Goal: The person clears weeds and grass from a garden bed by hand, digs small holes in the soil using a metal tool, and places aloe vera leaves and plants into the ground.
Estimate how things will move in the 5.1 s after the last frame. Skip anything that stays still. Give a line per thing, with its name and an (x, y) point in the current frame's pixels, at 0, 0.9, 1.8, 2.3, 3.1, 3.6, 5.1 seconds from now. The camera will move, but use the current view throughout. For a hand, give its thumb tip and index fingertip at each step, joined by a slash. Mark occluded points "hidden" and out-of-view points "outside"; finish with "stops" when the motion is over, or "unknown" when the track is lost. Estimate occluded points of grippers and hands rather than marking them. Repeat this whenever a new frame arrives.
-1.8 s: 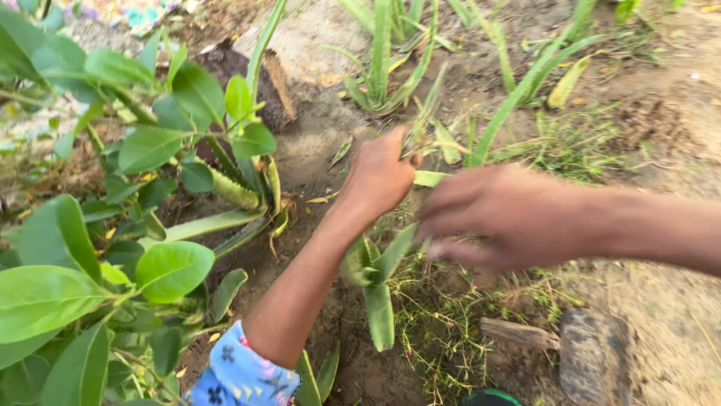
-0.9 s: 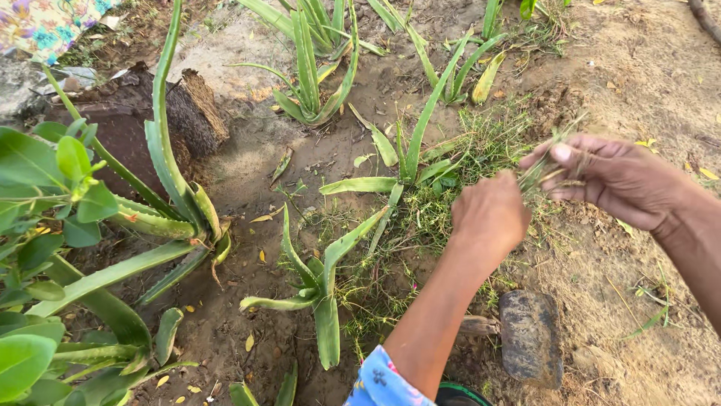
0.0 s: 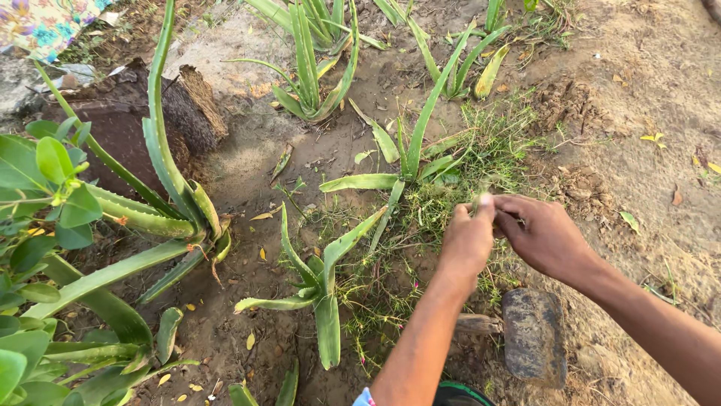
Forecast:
bunch of grass and weeds: (495, 220) (509, 228) (652, 272) stops
left hand: (483, 202)/(475, 210) (492, 236)/(470, 203) (589, 265)/(591, 268) (471, 245)/(477, 231) (443, 264)/(431, 243) (425, 226)/(431, 234) (424, 196)/(431, 191)
right hand: (495, 217)/(488, 205) (497, 241)/(494, 223) (687, 259)/(681, 234) (500, 228)/(488, 211) (453, 235)/(451, 228) (440, 232)/(433, 198) (462, 176)/(444, 168)

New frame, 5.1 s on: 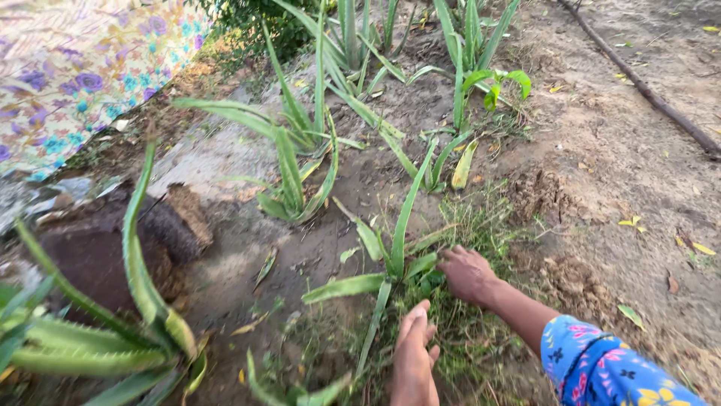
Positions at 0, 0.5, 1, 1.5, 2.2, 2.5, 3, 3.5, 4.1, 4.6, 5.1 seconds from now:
small thin weed sprig: hidden hidden hidden (448, 246) (473, 261) (464, 283) (447, 323) (425, 354) (398, 391) hidden hidden
left hand: (418, 313)/(426, 302) (411, 319)/(421, 313) (410, 334)/(420, 329) (383, 359)/(393, 354) (400, 332)/(411, 322) (398, 330)/(411, 318) (391, 355)/(401, 343) (432, 387)/(449, 386) (413, 386)/(406, 385) (374, 383)/(387, 375) (367, 383)/(381, 375)
right hand: (457, 277)/(437, 267) (457, 263)/(443, 265) (471, 246)/(463, 242) (459, 255)/(463, 257) (482, 293)/(498, 297) outside/(606, 398) (483, 359)/(477, 357) outside/(415, 355) outside/(419, 337) (529, 300)/(523, 289) (468, 305)/(462, 294)

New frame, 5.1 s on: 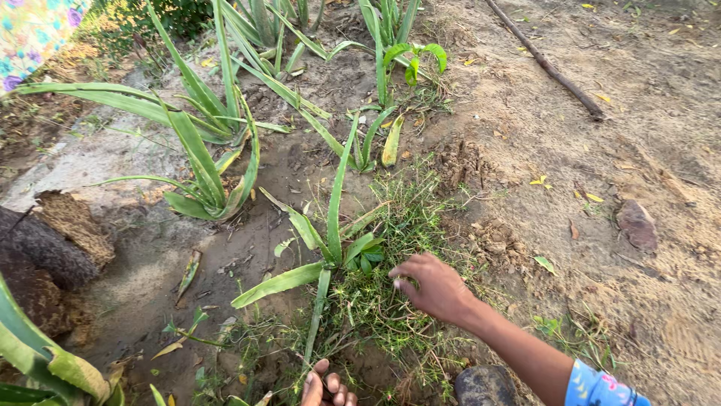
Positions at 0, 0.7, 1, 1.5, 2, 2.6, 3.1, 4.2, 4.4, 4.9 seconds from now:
small metal hand hoe with wooden handle: (484, 389) (484, 389) (484, 389) (484, 389) outside outside outside (415, 242) (350, 221) (320, 184)
left hand: (310, 378)/(324, 367) (326, 360)/(345, 364) (374, 347)/(390, 347) (368, 332)/(374, 317) (355, 338)/(361, 325) (348, 349)/(355, 337) (388, 305)/(390, 300) (449, 248)/(406, 214) (393, 217)/(385, 216) (366, 203)/(357, 207)
right hand: (398, 282)/(392, 273) (378, 402)/(368, 381) (417, 377)/(409, 373) (554, 319)/(558, 304) outside (412, 401)/(411, 379) (448, 323)/(443, 310) (380, 140)/(386, 148) (318, 141)/(322, 145) (306, 144)/(322, 150)

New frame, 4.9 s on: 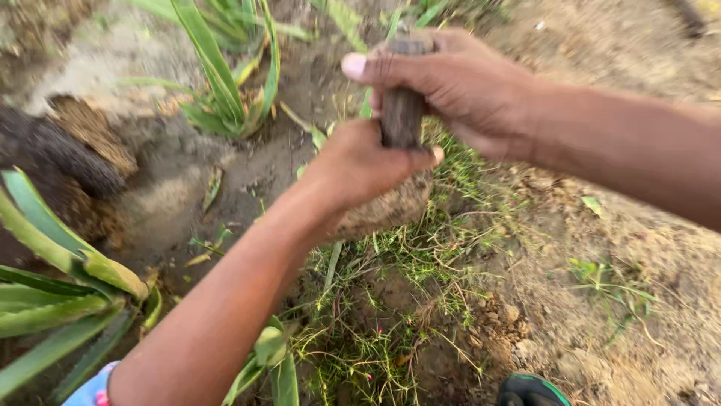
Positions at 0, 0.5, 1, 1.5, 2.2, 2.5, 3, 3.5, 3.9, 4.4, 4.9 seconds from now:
small metal hand hoe with wooden handle: (397, 158) (342, 57) hidden hidden hidden hidden hidden hidden hidden outside outside
left hand: (435, 161)/(417, 163) (367, 106)/(351, 103) outside unknown
right hand: (360, 77)/(380, 85) (346, 50)/(338, 50) outside unknown

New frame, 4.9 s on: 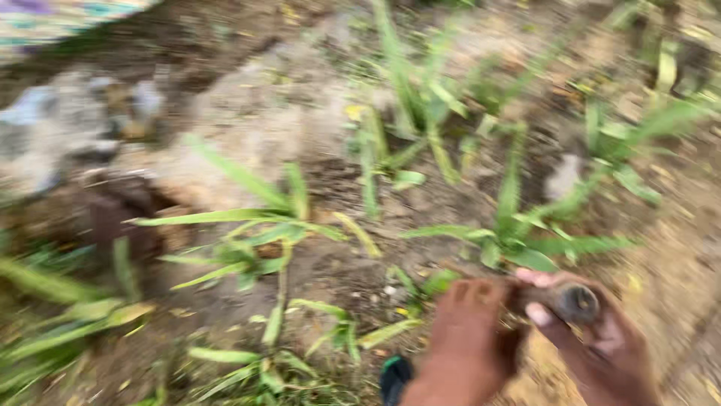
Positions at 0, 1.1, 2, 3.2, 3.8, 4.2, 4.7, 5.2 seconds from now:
small metal hand hoe with wooden handle: (541, 302) outside (661, 80) outside (595, 16) (519, 103) (478, 211) (448, 267)
left hand: (519, 338)/(504, 290) outside/(671, 385) (562, 158)/(585, 108) outside outside (543, 44)/(551, 51) (493, 173)/(499, 179) (455, 251)/(462, 255)
right hand: (544, 315)/(547, 290) outside (688, 25)/(687, 62) outside (649, 8)/(615, 28) (549, 126)/(518, 129) (501, 223)/(490, 226) (470, 275)/(458, 271)

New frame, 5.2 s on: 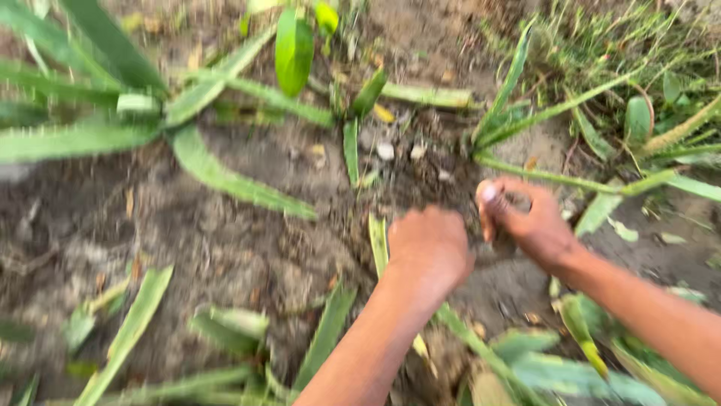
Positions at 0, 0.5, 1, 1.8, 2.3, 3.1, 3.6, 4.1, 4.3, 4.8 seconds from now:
small metal hand hoe with wooden handle: (501, 235) (515, 251) (480, 214) (457, 220) (465, 220) (418, 178) (241, 229) (211, 205) (248, 226) (253, 205)
left hand: (456, 253)/(447, 239) (451, 268)/(440, 261) (434, 260)/(426, 233) (409, 259)/(399, 237) (402, 267)/(394, 240) (348, 212)/(359, 206) (210, 285)/(214, 275) (211, 262)/(210, 257) (214, 273)/(213, 263) (221, 277)/(214, 271)
right hand: (482, 194)/(485, 219) (502, 173)/(509, 206) (527, 137)/(518, 167) (491, 124)/(484, 140) (508, 138)/(501, 159) (382, 56)/(412, 113) (88, 169)/(147, 190) (88, 136)/(116, 156) (203, 138)/(195, 149) (314, 148)/(308, 170)

